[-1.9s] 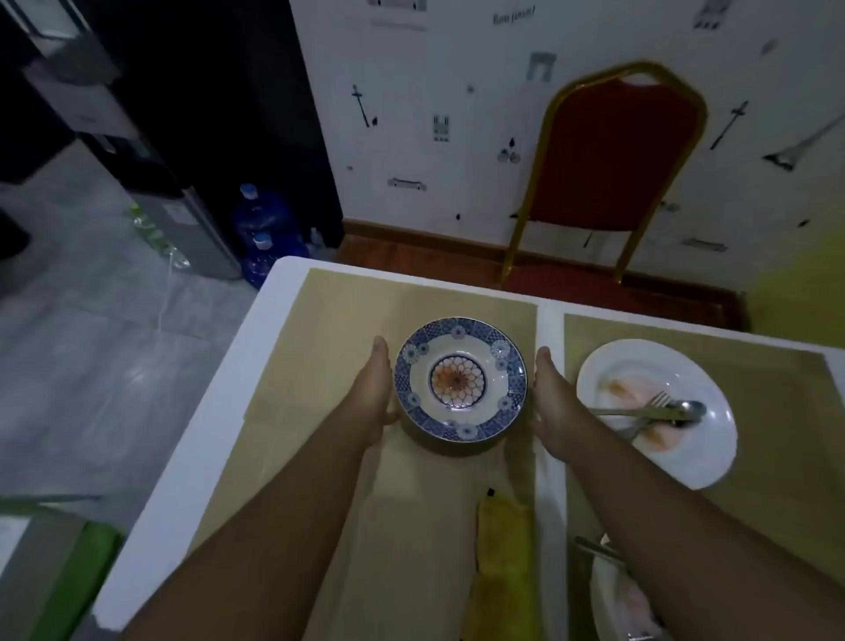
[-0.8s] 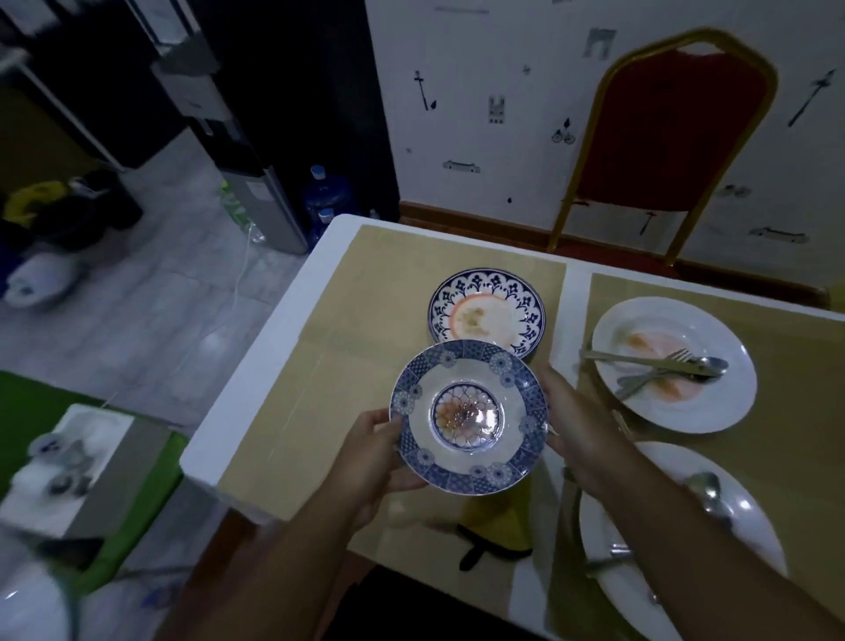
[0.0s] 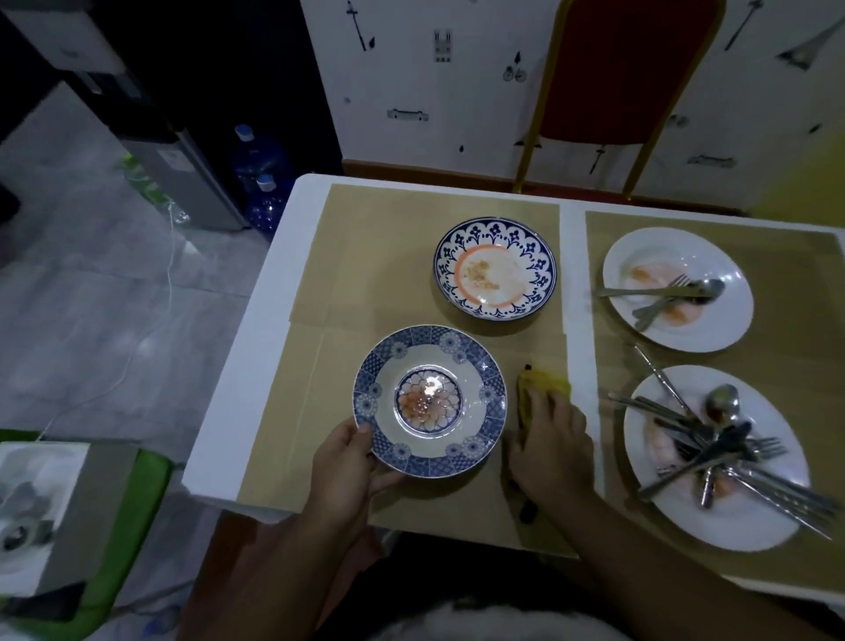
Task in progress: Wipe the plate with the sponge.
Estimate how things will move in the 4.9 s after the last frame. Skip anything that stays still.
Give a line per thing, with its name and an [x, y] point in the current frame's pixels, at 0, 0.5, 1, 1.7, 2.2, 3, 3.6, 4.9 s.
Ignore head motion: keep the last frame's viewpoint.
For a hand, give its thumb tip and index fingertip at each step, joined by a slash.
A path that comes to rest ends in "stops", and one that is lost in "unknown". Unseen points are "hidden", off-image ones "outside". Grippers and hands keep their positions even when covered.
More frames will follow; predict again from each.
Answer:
blue floral-centered plate: [429, 400] [446, 403] [482, 406] [506, 414] [519, 409] [492, 389] [487, 391] [462, 401]
yellow and black sponge cloth: [543, 400] [540, 405] [529, 367] [505, 387] [479, 374] [468, 408] [461, 414] [467, 416]
left hand: [368, 424]/[383, 419] [385, 425]/[399, 422] [425, 428]/[440, 426] [440, 433]/[456, 421] [448, 430]/[465, 418] [426, 414]/[444, 406] [423, 411]/[441, 406] [431, 424]/[396, 365]
right hand: [508, 432]/[533, 393] [553, 434]/[537, 389] [543, 376]/[543, 342] [533, 444]/[506, 396] [515, 434]/[488, 389] [510, 443]/[467, 405] [516, 451]/[460, 413] [519, 436]/[485, 417]

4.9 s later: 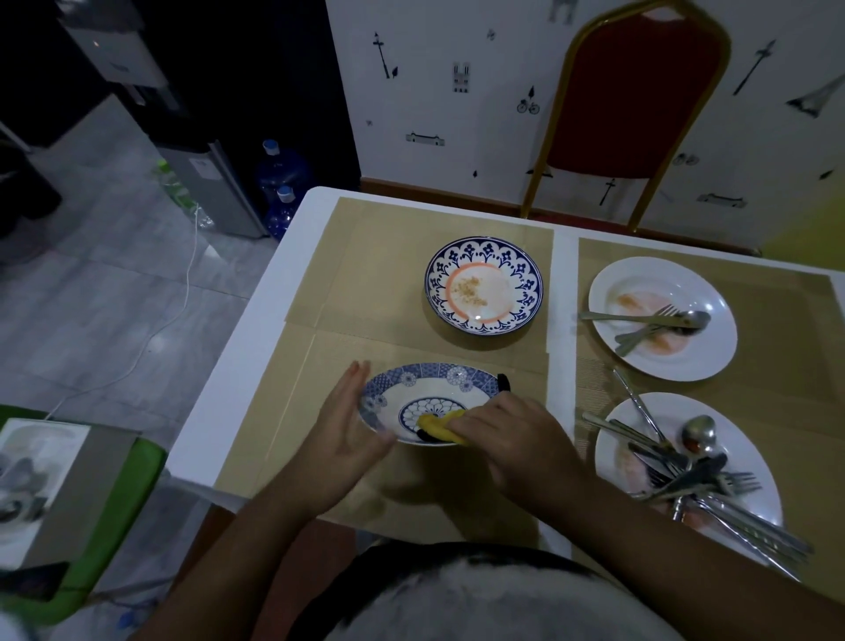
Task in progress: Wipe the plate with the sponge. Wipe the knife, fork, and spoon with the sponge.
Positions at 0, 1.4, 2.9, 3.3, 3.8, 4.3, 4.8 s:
blue floral-centered plate: [432, 404] [464, 416] [327, 359] [314, 391] [317, 398] stops
yellow and black sponge cloth: [446, 426] [431, 411] [437, 382] [434, 424] [438, 426] [500, 439] [699, 493]
left hand: [397, 421]/[373, 365] [402, 413]/[428, 404] [313, 405]/[330, 392] [307, 468]/[324, 437] [329, 483]/[328, 436] [448, 468]/[459, 434] [651, 502]/[648, 490]
right hand: [483, 442]/[451, 421] [449, 451]/[418, 416] [466, 404]/[439, 356] [460, 475]/[433, 427] [463, 468]/[422, 418] [518, 473]/[504, 428] [734, 531]/[715, 462]

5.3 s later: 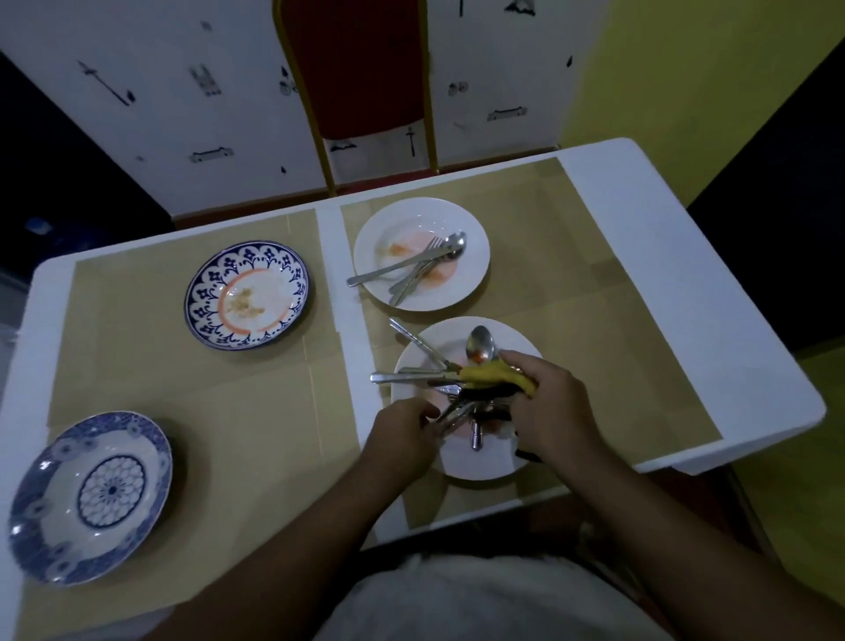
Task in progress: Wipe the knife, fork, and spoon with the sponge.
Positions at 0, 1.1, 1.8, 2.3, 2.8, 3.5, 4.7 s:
yellow and black sponge cloth: [499, 379] [393, 362] [332, 397] [294, 408] [300, 433] [273, 465] [493, 388]
silver table knife: [449, 414] [346, 446] [305, 452] [224, 492] [223, 472] [228, 460] [222, 471]
silver fork: [503, 386] [503, 386] [503, 386] [503, 386] [503, 386] [503, 386] [457, 416]
left hand: [436, 422]/[439, 414] [346, 465]/[359, 448] [316, 458]/[329, 444] [238, 503]/[246, 492] [239, 493]/[231, 492] [248, 545]/[246, 485] [434, 422]/[432, 419]
right hand: [526, 394]/[499, 349] [425, 383]/[399, 340] [381, 435]/[332, 399] [323, 422]/[292, 391] [331, 462]/[290, 431] [305, 491]/[258, 458] [513, 416]/[498, 367]

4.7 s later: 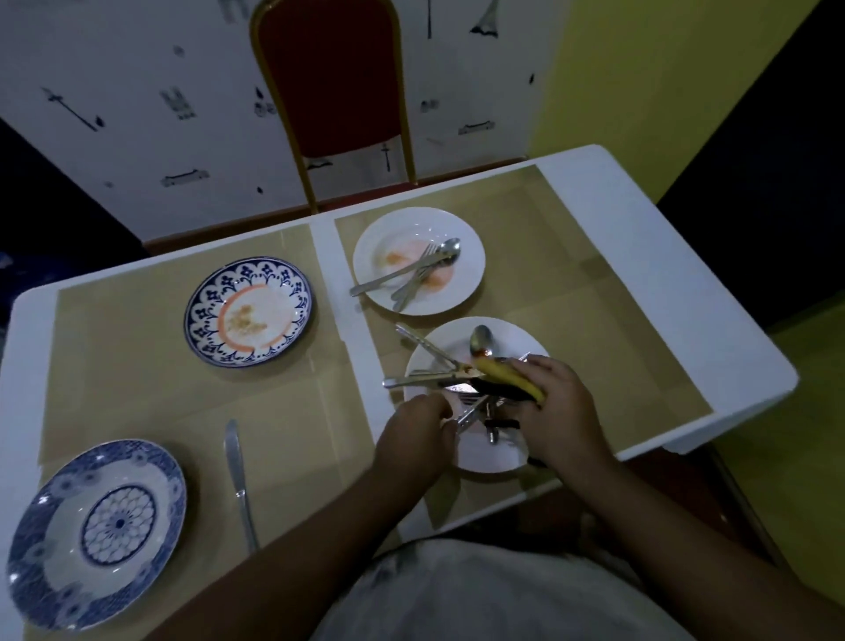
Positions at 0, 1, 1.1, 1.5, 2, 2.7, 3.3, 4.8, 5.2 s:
yellow and black sponge cloth: [508, 381] [459, 404] [457, 397] [452, 401] [476, 382] [441, 399] [454, 372] [327, 440] [330, 446]
silver fork: [469, 414] [457, 421] [461, 416] [450, 432] [448, 435] [439, 432] [397, 445] [283, 474] [281, 480]
left hand: [453, 419]/[450, 417] [460, 427]/[461, 409] [452, 432]/[450, 411] [440, 468]/[460, 434] [430, 463]/[447, 454] [427, 433]/[446, 445] [389, 451]/[408, 440] [299, 525]/[281, 464] [317, 526]/[301, 459]
right hand: [530, 405]/[512, 360] [479, 450]/[451, 400] [473, 449]/[448, 397] [462, 446]/[443, 401] [489, 414]/[467, 377] [463, 436]/[438, 396] [475, 396]/[458, 350] [359, 464]/[320, 425] [353, 469]/[330, 419]

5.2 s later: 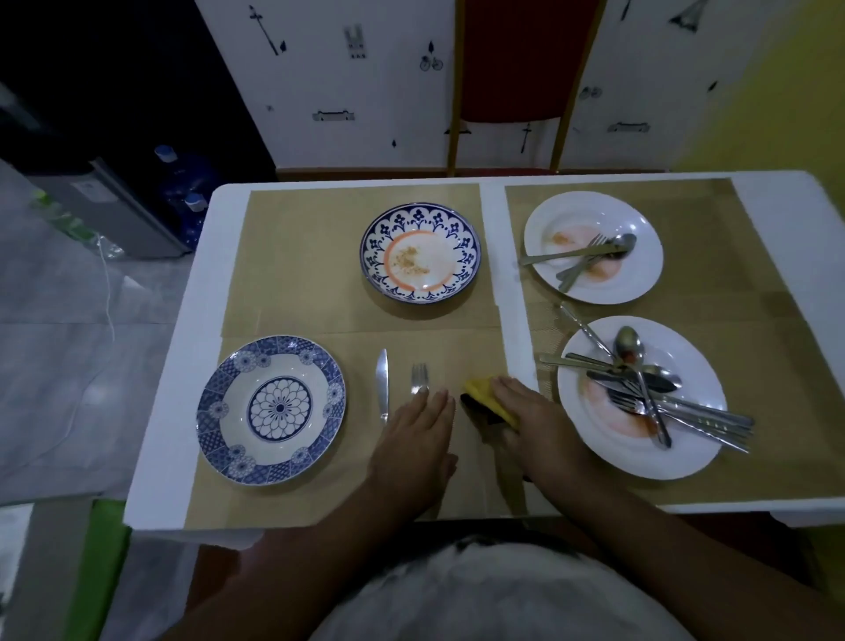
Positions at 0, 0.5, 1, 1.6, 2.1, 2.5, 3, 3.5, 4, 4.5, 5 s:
yellow and black sponge cloth: [487, 399] [655, 393] [727, 391] [676, 388] [629, 380] [681, 373] [658, 390] [651, 374] [667, 380] [587, 375] [519, 375]
silver spoon: [642, 382] [642, 382] [653, 384] [654, 396] [640, 413] [620, 409] [615, 417] [610, 426] [591, 399] [562, 424] [468, 427]
left hand: [454, 467]/[448, 402] [600, 438]/[598, 401] [682, 415]/[671, 439] [666, 419]/[674, 434] [641, 429]/[660, 433] [614, 440]/[627, 448] [612, 420]/[621, 441] [606, 432]/[631, 441] [593, 403]/[612, 418] [570, 428]/[591, 423] [475, 437]/[472, 431]
right hand: [505, 427]/[493, 374] [654, 422]/[664, 369] [734, 419]/[736, 368] [698, 423]/[676, 369] [661, 419]/[636, 375] [698, 406]/[686, 355] [658, 424]/[660, 370] [682, 414]/[657, 361] [677, 410]/[675, 358] [626, 410]/[590, 370] [543, 396]/[523, 353]

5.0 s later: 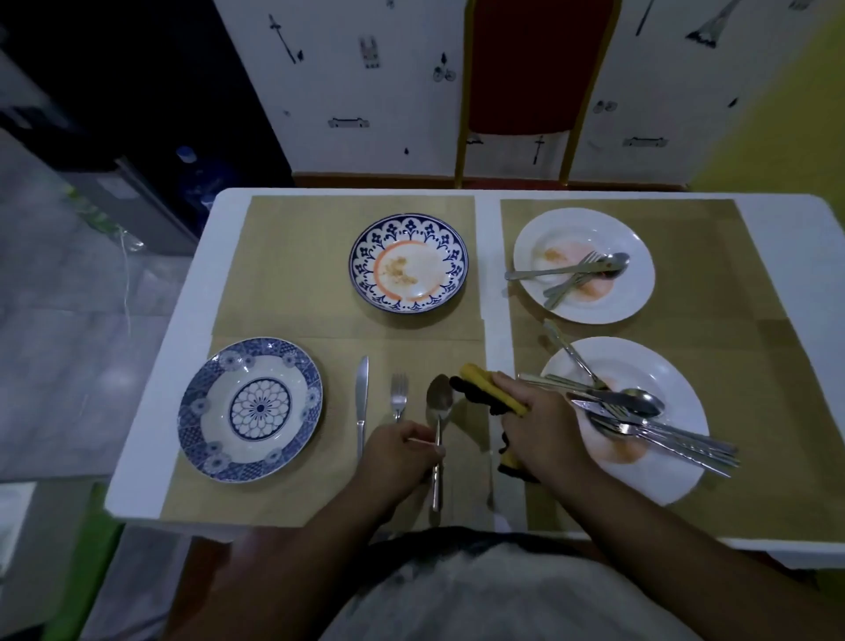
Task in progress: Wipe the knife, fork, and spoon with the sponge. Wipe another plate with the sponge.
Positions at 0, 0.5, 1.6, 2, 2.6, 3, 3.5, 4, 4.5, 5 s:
white plate with navy patterned rim: [408, 263] [408, 263] [408, 263] [408, 263] [407, 266] [439, 321] [478, 372] [454, 369] [440, 353] [437, 354]
yellow and black sponge cloth: [488, 391] [475, 415] [483, 361] [438, 294] [433, 287] [466, 294] [475, 317] [434, 345] [446, 399] [467, 324]
left hand: [441, 451]/[440, 445] [431, 458]/[436, 441] [466, 421]/[448, 365] [402, 323]/[394, 311] [382, 298]/[384, 285] [392, 353]/[395, 344] [411, 372]/[424, 363] [377, 365]/[399, 352] [365, 355]/[379, 342] [364, 357]/[379, 341]
right hand: [511, 414]/[494, 369] [499, 450]/[483, 400] [518, 385]/[478, 346] [467, 320]/[434, 277] [453, 300]/[434, 270] [469, 307]/[464, 277] [478, 344]/[465, 311] [442, 384]/[426, 342] [478, 407]/[427, 396] [482, 360]/[460, 316]

